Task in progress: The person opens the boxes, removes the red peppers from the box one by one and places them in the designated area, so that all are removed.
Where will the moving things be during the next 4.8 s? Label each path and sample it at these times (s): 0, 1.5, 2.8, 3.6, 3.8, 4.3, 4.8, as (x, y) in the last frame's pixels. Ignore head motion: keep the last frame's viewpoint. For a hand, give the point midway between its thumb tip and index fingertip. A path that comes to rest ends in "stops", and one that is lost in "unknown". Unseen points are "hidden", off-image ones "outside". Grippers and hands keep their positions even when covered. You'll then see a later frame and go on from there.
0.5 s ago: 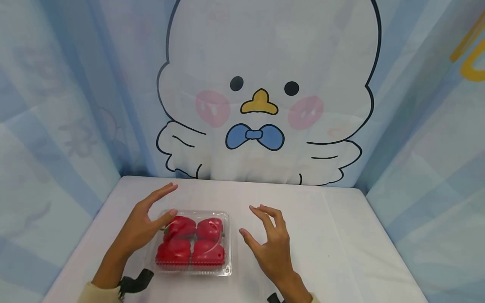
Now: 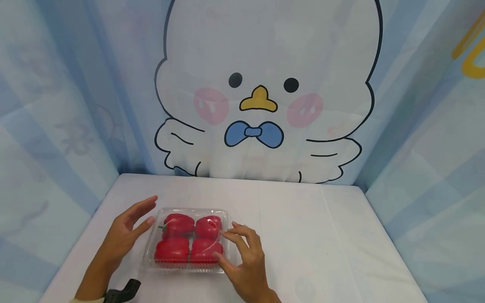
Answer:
left hand: (160, 207) (153, 228) (155, 230) stops
right hand: (220, 241) (183, 265) (182, 261) (182, 251) (183, 248) (185, 243) (187, 232)

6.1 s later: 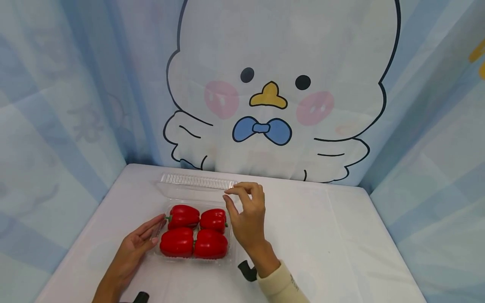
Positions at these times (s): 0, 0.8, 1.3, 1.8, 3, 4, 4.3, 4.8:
right hand: (227, 193) (234, 186) stops

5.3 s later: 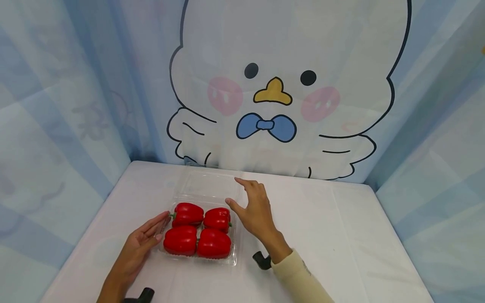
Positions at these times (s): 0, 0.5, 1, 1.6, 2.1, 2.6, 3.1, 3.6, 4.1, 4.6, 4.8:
red bell pepper: (214, 243) (214, 243) (214, 243) (214, 243) (213, 241) (213, 241) (214, 239) (216, 236) (223, 230) (240, 216) (246, 212)
right hand: (233, 189) (223, 204) (213, 221) (204, 235) (204, 237) (204, 239) (206, 235) (207, 232) (216, 224) (231, 212) (238, 208)

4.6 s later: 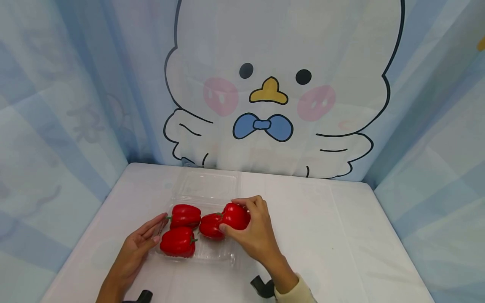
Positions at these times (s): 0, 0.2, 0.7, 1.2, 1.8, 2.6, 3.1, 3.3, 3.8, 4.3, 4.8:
red bell pepper: (236, 216) (242, 213) (255, 211) (259, 214) (263, 216) stops
right hand: (228, 212) (235, 209) (249, 207) (254, 210) (258, 209) (253, 205) (235, 208) (227, 210) (215, 219) (211, 224) (211, 225)

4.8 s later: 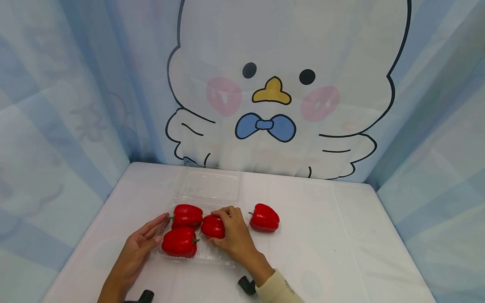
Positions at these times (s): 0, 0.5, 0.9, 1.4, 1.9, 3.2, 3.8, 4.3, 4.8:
red bell pepper: (214, 226) (214, 225) (214, 223) (219, 219) (225, 218) (250, 233) (257, 243) (258, 247) (257, 247)
right hand: (212, 226) (213, 225) (214, 223) (218, 218) (224, 216) (249, 230) (257, 240) (257, 245) (256, 245)

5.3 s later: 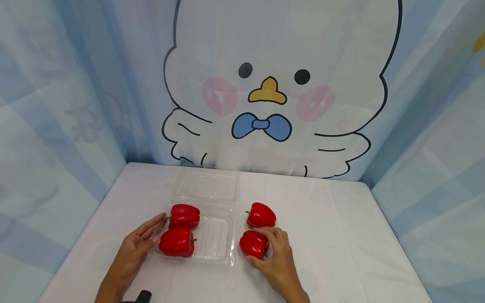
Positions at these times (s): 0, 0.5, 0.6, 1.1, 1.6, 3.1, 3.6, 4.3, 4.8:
right hand: (252, 242) (242, 231) (239, 230) (220, 226) (205, 228) (177, 238) (177, 239) (179, 236) (182, 234)

